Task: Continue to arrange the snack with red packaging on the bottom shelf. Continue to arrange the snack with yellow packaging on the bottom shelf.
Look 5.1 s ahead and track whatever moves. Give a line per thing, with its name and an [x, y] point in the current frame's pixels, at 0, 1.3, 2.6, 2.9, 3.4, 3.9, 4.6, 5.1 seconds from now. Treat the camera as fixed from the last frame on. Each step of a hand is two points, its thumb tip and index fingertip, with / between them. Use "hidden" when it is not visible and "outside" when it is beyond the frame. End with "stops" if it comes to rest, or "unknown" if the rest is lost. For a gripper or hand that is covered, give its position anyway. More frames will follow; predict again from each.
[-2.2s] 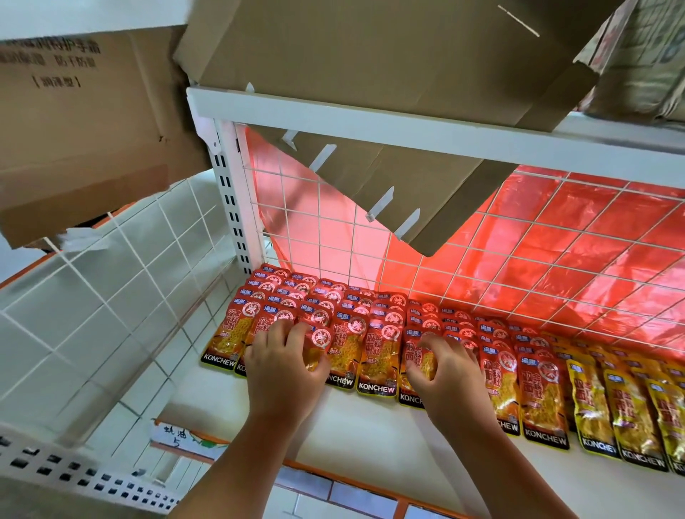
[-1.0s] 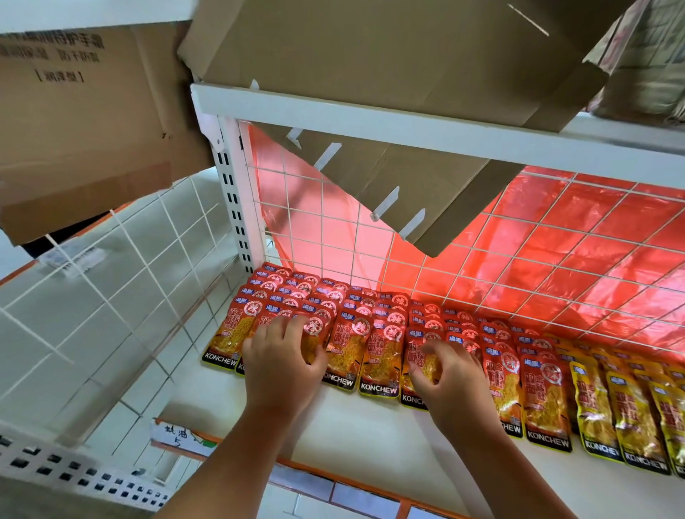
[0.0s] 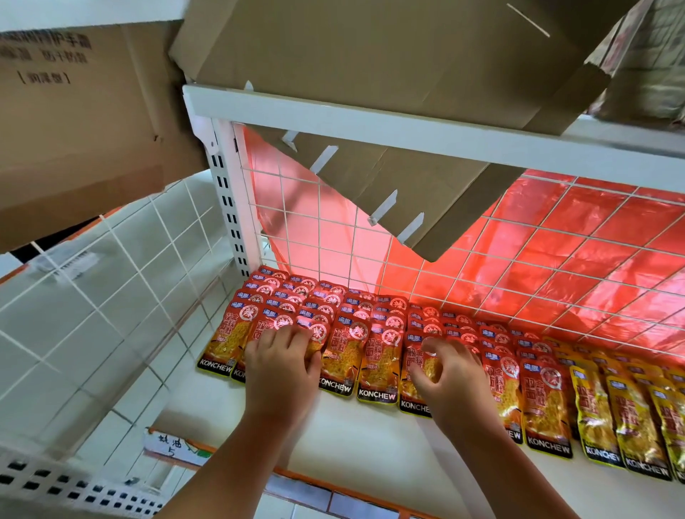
red snack packet: [310, 340] [312, 342] [302, 361] [302, 361] hidden hidden hidden hidden
left hand: [310, 355]/[303, 338] [315, 353]/[303, 336] [591, 375]/[572, 322] outside unknown
right hand: [411, 362]/[422, 343] [409, 364]/[420, 345] [628, 369]/[640, 322] unknown

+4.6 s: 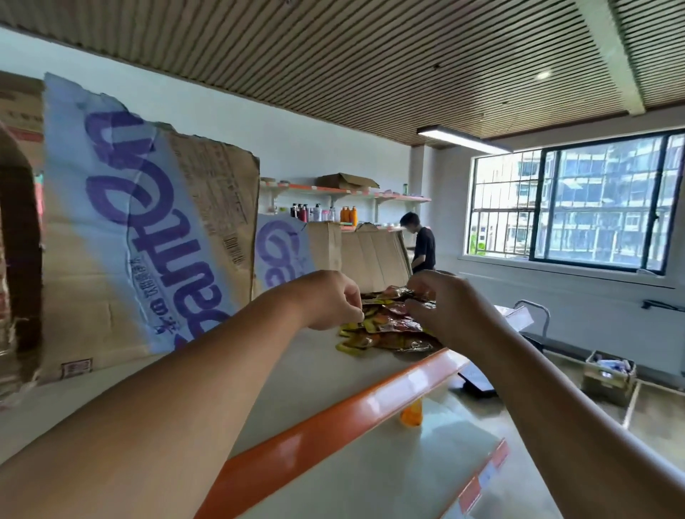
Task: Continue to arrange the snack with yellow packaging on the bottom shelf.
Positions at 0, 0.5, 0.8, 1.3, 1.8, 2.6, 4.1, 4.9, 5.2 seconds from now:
red snack packet: hidden hidden [395, 319] [340, 337] [347, 336] [355, 261] hidden hidden hidden
red snack packet: hidden hidden hidden hidden [386, 336] [374, 265] hidden hidden hidden
left hand: [363, 311]/[363, 310] [389, 324]/[369, 322] [368, 336]/[366, 330] [314, 336]/[304, 343] [341, 354]/[330, 330] [337, 281]/[332, 259] unknown
right hand: [404, 305]/[405, 290] [394, 332]/[387, 319] [382, 308]/[377, 307] [379, 303]/[379, 321] [369, 331]/[370, 321] [372, 276]/[378, 266] unknown

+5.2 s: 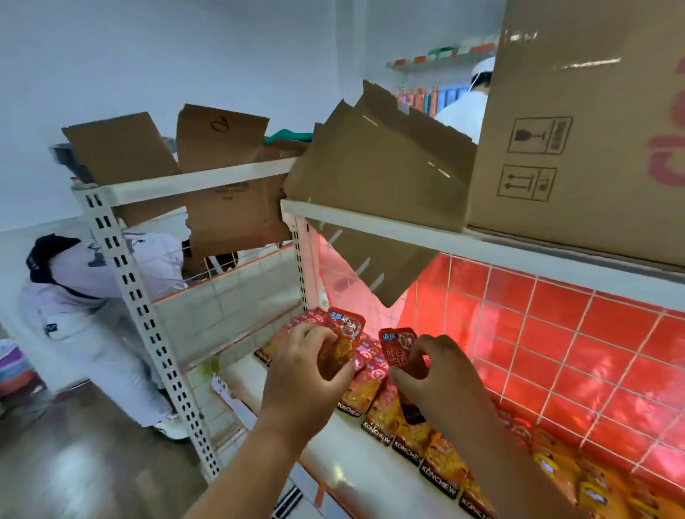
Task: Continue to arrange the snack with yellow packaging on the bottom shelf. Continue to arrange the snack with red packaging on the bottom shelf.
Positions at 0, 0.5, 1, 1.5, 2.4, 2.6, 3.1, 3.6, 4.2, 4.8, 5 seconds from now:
red snack packet: [337, 342] [327, 365] [330, 367] [327, 367] [324, 368] [323, 368] [309, 364] hidden hidden hidden hidden
red snack packet: [404, 364] [359, 394] [354, 396] [351, 392] [350, 394] [348, 394] hidden hidden hidden hidden hidden
left hand: [357, 362]/[339, 343] [334, 391]/[332, 370] [337, 392]/[336, 373] [335, 384]/[337, 373] [336, 384]/[338, 372] [336, 380]/[339, 368] [373, 365]/[380, 345] outside unknown
right hand: [388, 369]/[414, 372] [347, 390]/[368, 398] [342, 384]/[369, 391] [340, 379]/[369, 383] [346, 377]/[373, 376] [350, 374]/[374, 371] [385, 359]/[397, 350] outside unknown

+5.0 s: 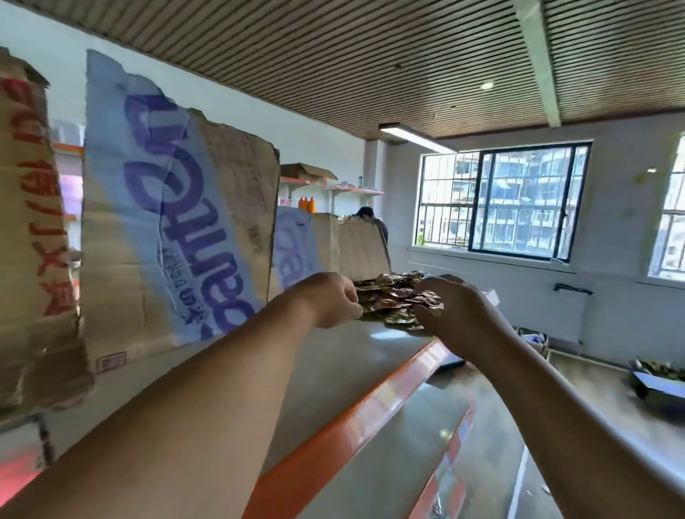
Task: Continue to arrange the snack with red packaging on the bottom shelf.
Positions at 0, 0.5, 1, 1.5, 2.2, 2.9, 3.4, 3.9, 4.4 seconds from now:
red snack packet: hidden hidden [393, 303] [387, 299] [338, 319] [348, 287] [348, 267] [279, 331] hidden
red snack packet: hidden hidden hidden hidden [362, 306] [353, 280] [352, 262] [301, 311] hidden
left hand: [358, 308]/[358, 308] [363, 292]/[360, 295] [377, 311]/[366, 306] [366, 302]/[361, 307] [338, 319]/[315, 317] [336, 297]/[337, 287] [342, 279]/[336, 268] [272, 358]/[250, 339] unknown
right hand: [417, 313]/[414, 293] [401, 294]/[399, 283] [375, 284]/[373, 281] [362, 299]/[358, 294] [359, 302]/[362, 293] [355, 290]/[357, 283] [352, 270]/[348, 261] [302, 328]/[308, 315] unknown

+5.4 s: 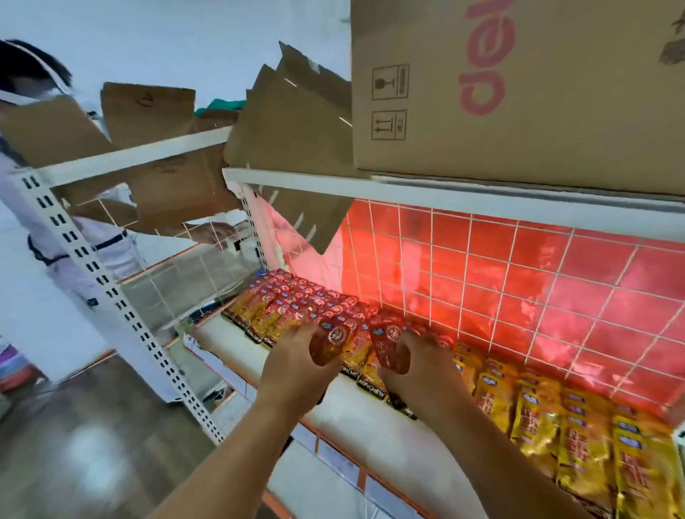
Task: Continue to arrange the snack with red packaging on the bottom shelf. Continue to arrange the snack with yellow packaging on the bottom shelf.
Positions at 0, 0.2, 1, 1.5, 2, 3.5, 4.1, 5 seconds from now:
red snack packet: [330, 342] [331, 348] [334, 342] [329, 343] [326, 343] [334, 360] hidden hidden
red snack packet: [392, 353] [384, 365] [348, 374] [349, 361] [350, 352] [353, 356] hidden hidden
left hand: [341, 353]/[327, 338] [346, 357]/[331, 344] [338, 358]/[333, 334] [322, 371]/[333, 345] [321, 364]/[334, 346] [349, 339]/[358, 319] outside unknown
right hand: [375, 367]/[397, 353] [368, 372]/[390, 363] [329, 375]/[355, 363] [331, 362]/[360, 351] [334, 350]/[361, 344] [354, 337]/[378, 324] outside unknown

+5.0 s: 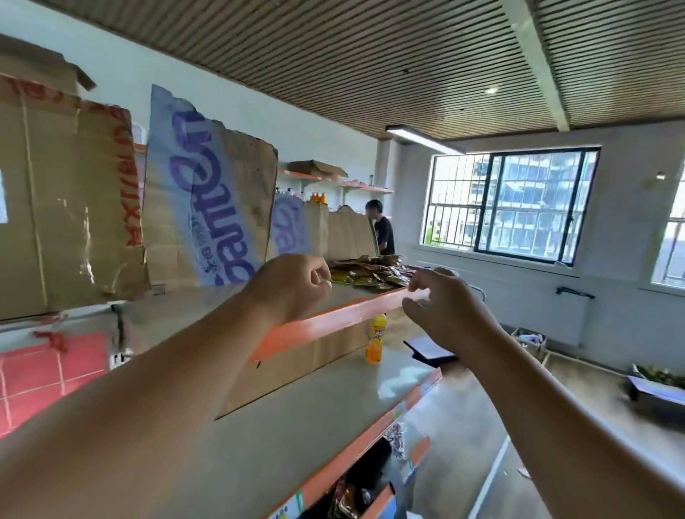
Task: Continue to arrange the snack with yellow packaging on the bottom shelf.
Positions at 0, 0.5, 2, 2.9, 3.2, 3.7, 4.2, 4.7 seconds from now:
yellow snack packet: hidden hidden [324, 272] [317, 287] [320, 279] [339, 229] [310, 221] [120, 284]
yellow snack packet: hidden hidden [355, 262] [348, 278] [350, 272] [357, 225] [344, 225] [203, 276]
left hand: [329, 282]/[329, 281] [334, 257]/[335, 259] [323, 275]/[322, 273] [332, 289]/[319, 280] [333, 280]/[323, 272] [339, 239]/[336, 224] [316, 234]/[307, 219] [145, 315]/[112, 278]
right hand: [404, 302]/[409, 292] [373, 261]/[376, 252] [350, 240]/[350, 244] [345, 282]/[342, 276] [341, 272]/[341, 265] [353, 221]/[356, 221] [341, 226]/[344, 215] [189, 284]/[210, 259]

